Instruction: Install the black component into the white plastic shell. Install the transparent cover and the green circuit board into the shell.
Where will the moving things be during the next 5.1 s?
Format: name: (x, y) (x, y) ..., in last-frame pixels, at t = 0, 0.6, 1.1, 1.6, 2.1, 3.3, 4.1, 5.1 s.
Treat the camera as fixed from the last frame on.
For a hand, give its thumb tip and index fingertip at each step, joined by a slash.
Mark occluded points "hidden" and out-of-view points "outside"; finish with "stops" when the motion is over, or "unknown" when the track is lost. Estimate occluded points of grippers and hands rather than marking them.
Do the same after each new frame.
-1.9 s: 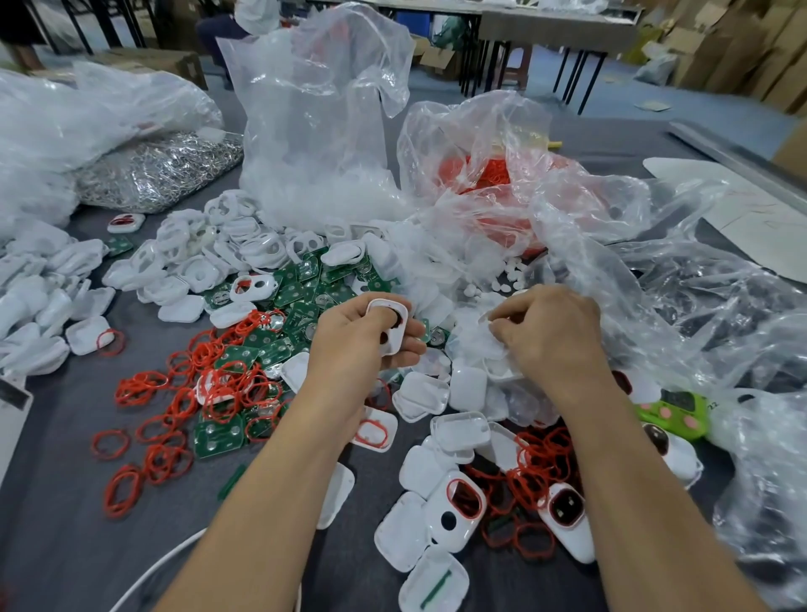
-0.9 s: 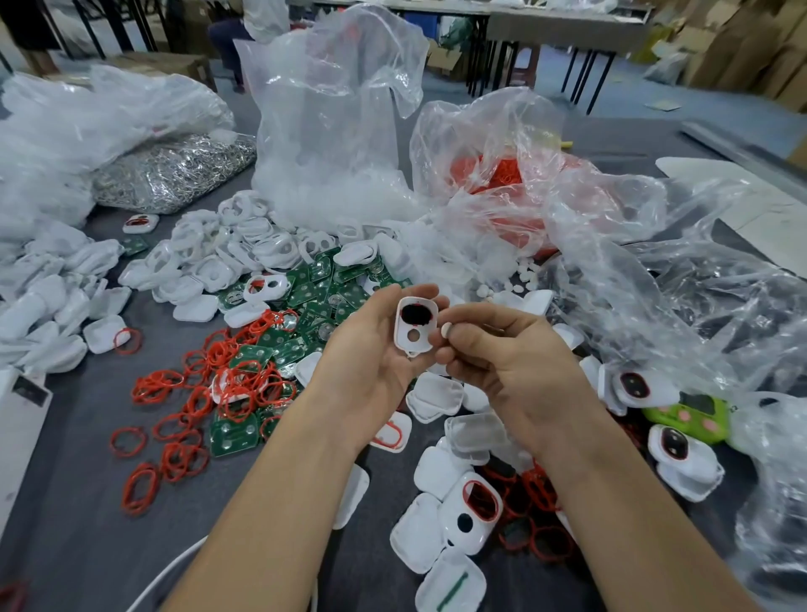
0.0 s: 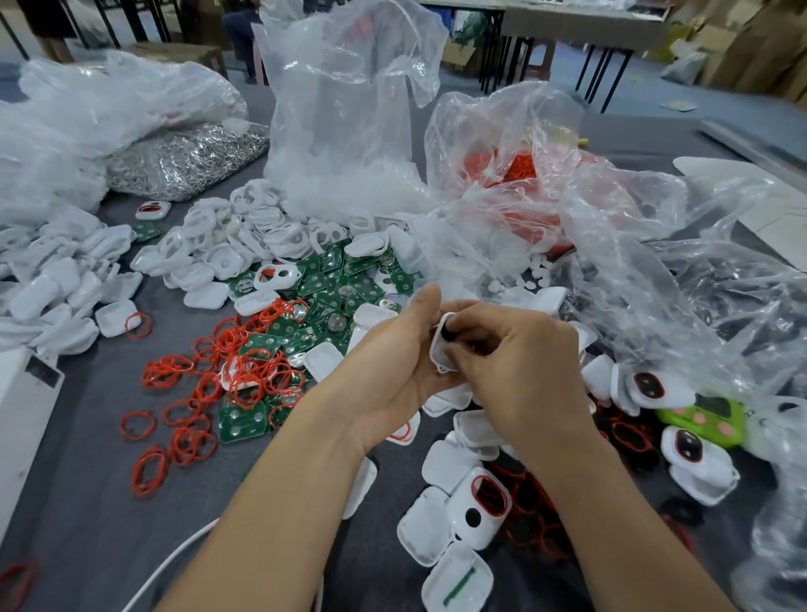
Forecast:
white plastic shell with dark window: (443, 342) (452, 311) (475, 299) (459, 298) (461, 295) (445, 319) (402, 276) (395, 280)
left hand: (429, 286)/(476, 312) (428, 276)/(469, 270) (463, 333)/(478, 306) (458, 310)/(465, 312) (462, 304)/(474, 301) (423, 290)/(459, 311) (382, 260)/(424, 261) (378, 259)/(410, 265)
right hand: (445, 348)/(440, 326) (447, 306)/(465, 330) (477, 300)/(478, 311) (465, 309)/(465, 323) (471, 303)/(469, 314) (458, 327)/(465, 353) (464, 303)/(458, 316) (488, 271)/(483, 282)

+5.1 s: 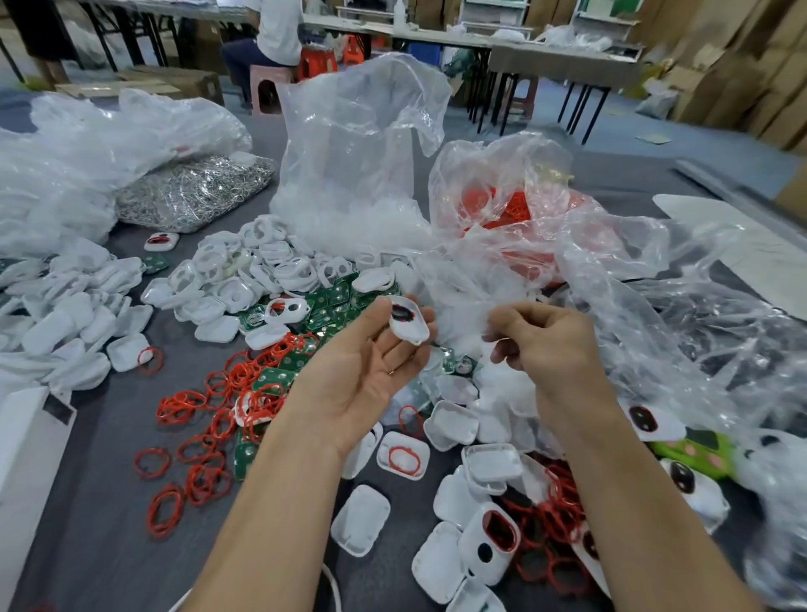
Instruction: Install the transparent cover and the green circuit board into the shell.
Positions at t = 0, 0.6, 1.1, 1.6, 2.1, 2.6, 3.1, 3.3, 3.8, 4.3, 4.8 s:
white plastic shell with dark window: (407, 321) (445, 344) (461, 345) (465, 350) (465, 354) (463, 352) (470, 348) (470, 347) (469, 357) (457, 360) (461, 368)
transparent cover: hidden (468, 352) (490, 327) (465, 344) (465, 350) (463, 350) (469, 347) (469, 346) (469, 356) (457, 360) (461, 368)
left hand: (393, 301)/(421, 305) (436, 331)/(465, 324) (455, 367)/(467, 321) (465, 375)/(464, 317) (468, 383)/(472, 325) (468, 380)/(471, 324) (462, 375)/(472, 320) (461, 379)/(469, 321) (472, 367)/(474, 330) (445, 357)/(458, 338) (447, 355)/(451, 353)
right hand: (492, 310)/(488, 321) (487, 333)/(489, 330) (502, 320)/(506, 320) (480, 331)/(485, 336) (473, 329)/(488, 338) (469, 327)/(487, 338) (516, 297)/(493, 345) (508, 329)/(499, 345) (477, 350)/(484, 346) (472, 355)/(470, 349) (477, 366)/(474, 370)

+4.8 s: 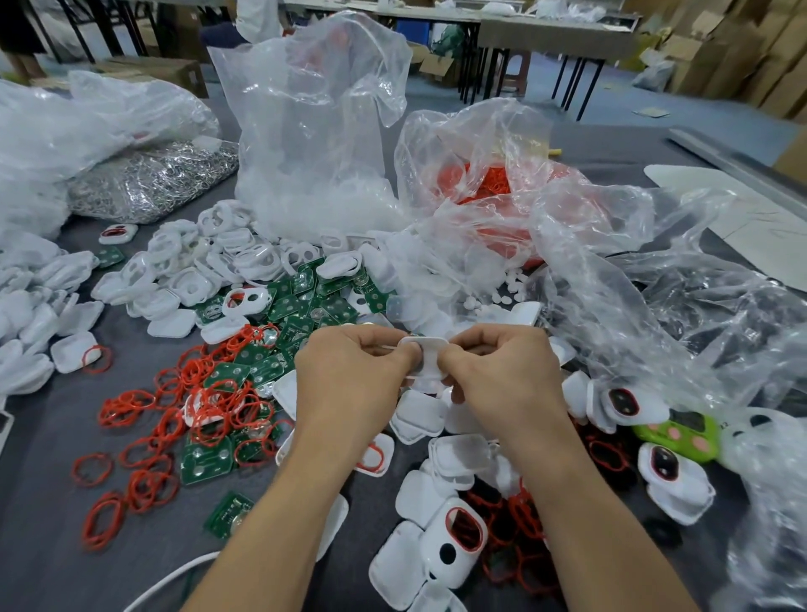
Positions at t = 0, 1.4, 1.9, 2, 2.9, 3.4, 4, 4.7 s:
white plastic shell with dark window: (426, 356) (344, 291) (397, 322) (405, 328) (416, 340) (418, 342) (416, 341) (406, 342)
transparent cover: (426, 356) (342, 290) (396, 321) (404, 327) (415, 339) (417, 341) (415, 340) (403, 338)
green circuit board: hidden hidden (461, 316) (472, 305) (463, 319) (492, 322) (474, 323) (428, 335)
left hand: (412, 342)/(415, 340) (342, 316)/(343, 271) (396, 354)/(403, 298) (404, 358)/(413, 303) (418, 375)/(423, 317) (418, 377)/(428, 319) (412, 378)/(422, 320) (423, 381)/(427, 321)
right hand: (444, 353)/(439, 358) (436, 347)/(414, 341) (471, 314)/(465, 302) (478, 312)/(471, 293) (465, 318)/(471, 306) (495, 336)/(475, 299) (470, 335)/(483, 312) (435, 348)/(439, 313)

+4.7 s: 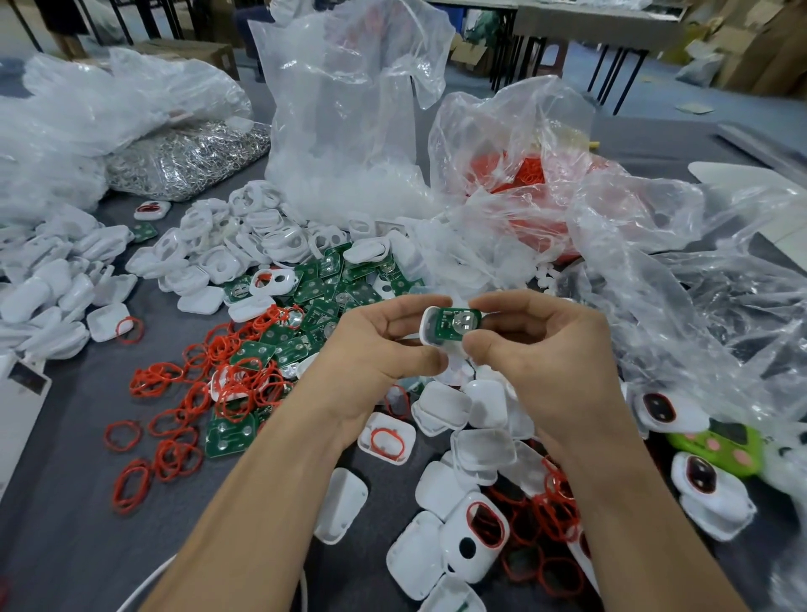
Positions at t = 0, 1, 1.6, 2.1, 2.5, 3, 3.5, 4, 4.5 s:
white plastic shell with dark window: (434, 331) (436, 330) (447, 332) (449, 333) (454, 339) (452, 331) (449, 338) (448, 344) (453, 350)
green circuit board: (458, 324) (449, 330) (448, 330) (453, 333) (456, 338) (450, 328) (447, 336) (448, 343) (444, 352)
left hand: (449, 372)/(456, 310) (451, 363)/(463, 310) (435, 333)/(450, 309) (447, 335)/(457, 309) (446, 340)/(460, 315) (440, 338)/(450, 311) (440, 333)/(455, 307) (451, 338)/(457, 316) (449, 347)/(463, 334)
right hand: (465, 339)/(471, 303) (450, 347)/(457, 316) (488, 315)/(481, 311) (470, 330)/(470, 322) (470, 331)/(476, 329) (484, 324)/(468, 316) (480, 323)/(467, 320) (476, 329)/(461, 325) (475, 332)/(462, 329)

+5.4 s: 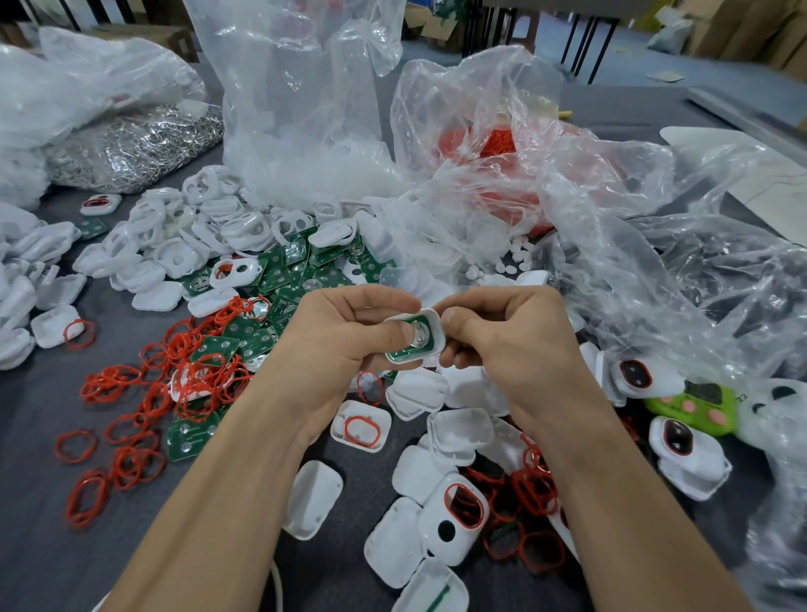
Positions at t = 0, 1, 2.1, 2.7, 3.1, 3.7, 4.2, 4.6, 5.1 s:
green circuit board: (414, 338) (422, 326) (413, 316) (404, 330) (410, 319) (411, 318) stops
left hand: (417, 342)/(422, 316) (421, 321)/(424, 291) (431, 330)/(431, 294) (421, 342)/(428, 307) (424, 320)/(419, 287) (418, 325)/(424, 299) (413, 317)/(419, 295) (418, 328)/(417, 298) (406, 310)/(425, 301)
right hand: (441, 316)/(426, 316) (449, 306)/(432, 301) (455, 309)/(441, 311) (451, 314)/(437, 316) (449, 309)/(434, 309) (448, 307)/(436, 308) stops

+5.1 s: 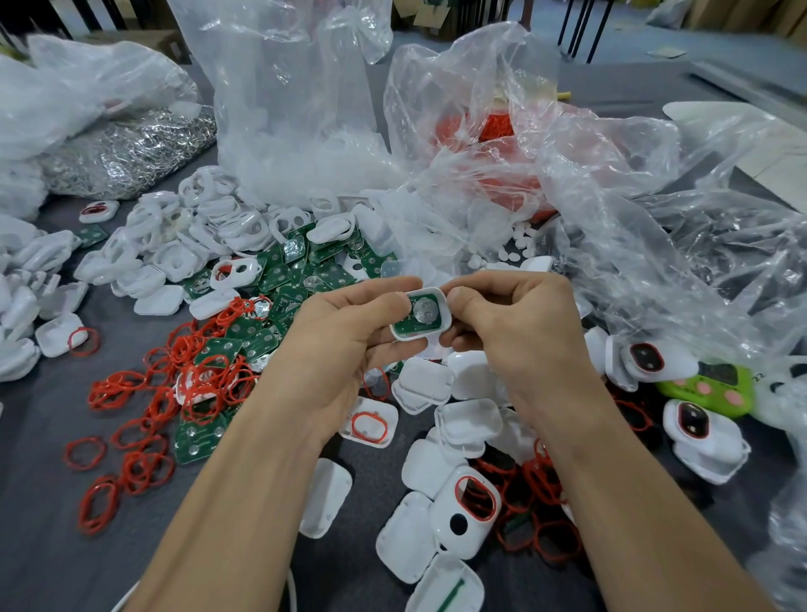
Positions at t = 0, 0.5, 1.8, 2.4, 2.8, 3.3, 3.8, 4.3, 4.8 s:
white plastic shell with dark window: (421, 314) (416, 314) (420, 318) (408, 323) (417, 293) (414, 288) (416, 295) (417, 299) (394, 286)
transparent cover: hidden hidden hidden hidden hidden (412, 284) (414, 293) (414, 291) (392, 278)
green circuit board: (420, 313) (417, 312) (422, 318) (406, 331) (425, 289) (435, 276) (433, 304) (457, 412) (454, 416)
left hand: (408, 303)/(427, 292) (407, 315)/(423, 295) (413, 309)/(423, 289) (405, 316)/(417, 293) (437, 336)/(437, 275) (421, 305)/(428, 270) (427, 311)/(437, 277) (399, 281)/(441, 281) (374, 262)/(422, 267)
right hand: (452, 293)/(437, 294) (438, 299)/(434, 293) (443, 302)/(438, 306) (415, 330)/(403, 298) (428, 295)/(438, 280) (440, 285)/(445, 272) (443, 308)/(417, 276) (491, 288)/(495, 276) (466, 441)/(419, 406)

